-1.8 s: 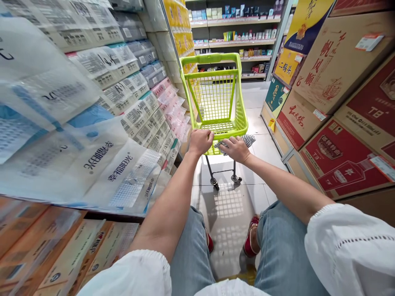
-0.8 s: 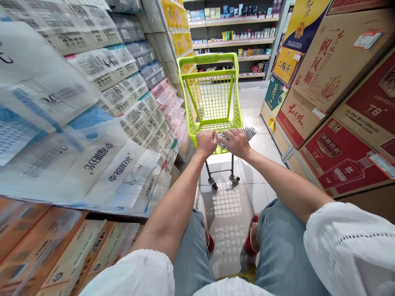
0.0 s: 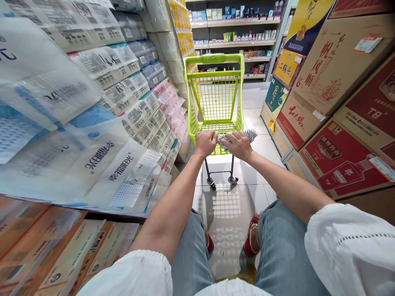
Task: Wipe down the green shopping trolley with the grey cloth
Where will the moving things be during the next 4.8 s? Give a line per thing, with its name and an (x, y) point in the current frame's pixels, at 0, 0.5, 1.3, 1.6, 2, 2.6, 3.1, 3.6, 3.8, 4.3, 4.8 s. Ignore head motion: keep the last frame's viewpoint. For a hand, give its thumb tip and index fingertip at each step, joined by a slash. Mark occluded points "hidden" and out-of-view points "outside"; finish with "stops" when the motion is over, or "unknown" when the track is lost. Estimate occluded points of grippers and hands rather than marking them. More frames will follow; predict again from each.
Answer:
green shopping trolley: (215, 104) (220, 104) (223, 104) (223, 104) (222, 105) (219, 105) (219, 105) (222, 106) (223, 106) (227, 107) (226, 107)
grey striped cloth: (239, 138) (237, 146) (241, 146) (240, 136) (238, 143) (240, 133) (233, 136) (230, 131) (227, 131) (223, 145) (227, 147)
right hand: (226, 142)/(222, 141) (223, 154)/(220, 153) (227, 152)/(224, 151) (231, 139)/(226, 136) (232, 149)/(228, 144) (234, 136)/(232, 127) (223, 142)/(221, 135) (228, 134)/(227, 124) (224, 140)/(225, 126) (224, 151)/(221, 146) (223, 151)/(217, 148)

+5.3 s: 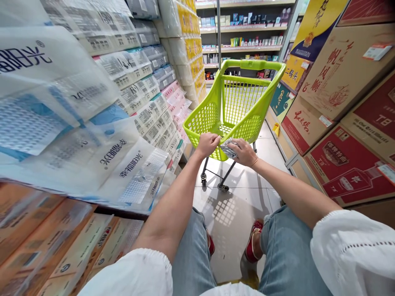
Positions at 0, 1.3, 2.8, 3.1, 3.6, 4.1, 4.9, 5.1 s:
green shopping trolley: (233, 109) (245, 112) (256, 116) stops
grey striped cloth: (230, 148) (228, 130) (227, 139) (235, 150) (230, 140) (233, 144) (236, 138) (236, 134)
left hand: (219, 137)/(215, 146) (218, 137)/(217, 144) (215, 133)/(215, 139) (215, 132)/(211, 139) (213, 130)/(209, 138) (212, 131)/(208, 138) (215, 127)/(214, 134) (213, 128)/(212, 135)
right hand: (230, 155)/(226, 146) (225, 133)/(226, 123) (222, 145)/(217, 138) (222, 157)/(217, 156) (218, 145)/(213, 142) (219, 150)/(215, 148) (223, 143)/(219, 141) (223, 136)/(219, 132)

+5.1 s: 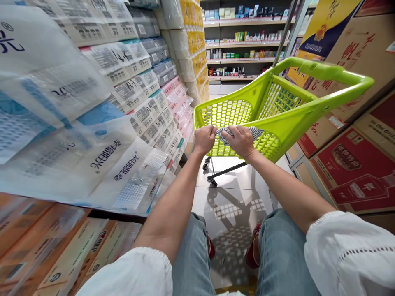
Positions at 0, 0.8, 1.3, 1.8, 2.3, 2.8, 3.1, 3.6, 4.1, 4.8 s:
green shopping trolley: (262, 116) (262, 118) (258, 118) (257, 117) (256, 116) (256, 117) (257, 117) (255, 116) (246, 116) (240, 118)
grey striped cloth: (241, 135) (240, 131) (239, 148) (234, 138) (236, 134) (239, 152) (240, 136) (243, 133) (239, 126) (234, 147)
left hand: (216, 128)/(214, 135) (214, 129)/(213, 136) (213, 128)/(212, 137) (211, 129)/(210, 137) (210, 129)/(209, 137) (210, 132)/(212, 130) (224, 146)/(221, 147) (228, 140)/(223, 145) (215, 136)/(210, 142) (208, 135)/(208, 142)
right hand: (227, 137)/(222, 133) (226, 136)/(221, 130) (225, 154)/(221, 153) (224, 143)/(219, 139) (224, 137)/(219, 133) (226, 156)/(221, 155) (231, 140)/(229, 132) (234, 138)/(233, 129) (229, 132)/(227, 122) (218, 151)/(215, 150)

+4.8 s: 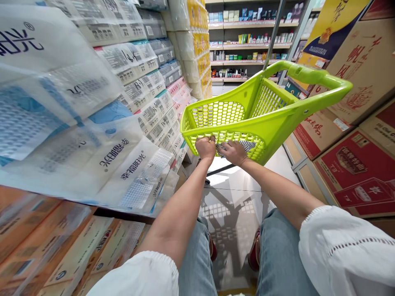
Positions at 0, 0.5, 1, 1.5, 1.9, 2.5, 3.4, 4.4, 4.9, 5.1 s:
grey striped cloth: (239, 147) (239, 144) (236, 126) (238, 148) (238, 129) (242, 137) (248, 130) (248, 127) (250, 149) (249, 132)
left hand: (213, 136)/(213, 142) (213, 136)/(213, 143) (213, 136)/(213, 142) (213, 136)/(213, 142) (213, 136)/(212, 142) (213, 137)/(211, 143) (231, 141)/(230, 142) (229, 138)/(226, 142) stops
right hand: (223, 151)/(220, 151) (223, 149)/(219, 148) (224, 130)/(219, 124) (221, 153)/(219, 152) (226, 132)/(222, 126) (233, 140)/(227, 137) (240, 135)/(235, 128) (239, 129)/(235, 122) (234, 152)/(230, 151) (237, 134)/(231, 129)

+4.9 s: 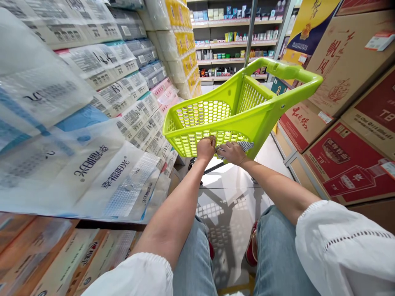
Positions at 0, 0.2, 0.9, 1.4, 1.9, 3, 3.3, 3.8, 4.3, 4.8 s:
grey striped cloth: (238, 147) (235, 131) (237, 149) (244, 127) (246, 142) (248, 148) (248, 135) (234, 129) (246, 128) (237, 128)
left hand: (216, 137)/(214, 142) (215, 138)/(214, 142) (215, 137)/(214, 142) (227, 141)/(225, 142) (225, 141)/(227, 141) (229, 138)/(228, 138) (227, 140)/(227, 140) (214, 120)/(215, 122) (214, 120)/(214, 125) (212, 121)/(213, 125)
right hand: (223, 152)/(219, 151) (222, 133)/(217, 129) (223, 154)/(219, 153) (236, 129)/(231, 123) (235, 144)/(229, 140) (234, 154)/(230, 153) (235, 137)/(231, 135) (224, 133)/(218, 129) (238, 131)/(233, 127) (221, 133)/(216, 131)

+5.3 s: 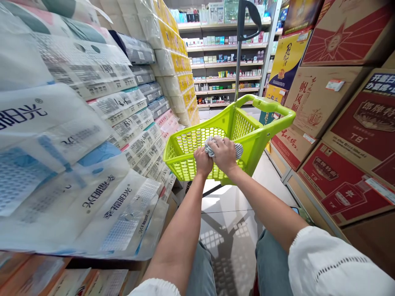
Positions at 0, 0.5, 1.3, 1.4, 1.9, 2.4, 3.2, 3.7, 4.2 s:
grey striped cloth: (223, 148) (250, 143) (239, 150) (227, 154) (244, 147) (258, 141) (259, 143) (247, 156) (247, 154)
left hand: (210, 151)/(212, 153) (211, 149)/(212, 154) (210, 149)/(212, 155) (210, 151)/(212, 155) (208, 146)/(209, 153) (226, 142)/(227, 149) stops
right hand: (213, 149)/(210, 142) (238, 140)/(237, 134) (225, 146)/(223, 141) (214, 150)/(212, 146) (233, 142)/(230, 138) (246, 138)/(243, 131) (248, 146)/(247, 138) (234, 158)/(232, 157) (232, 155)/(231, 155)

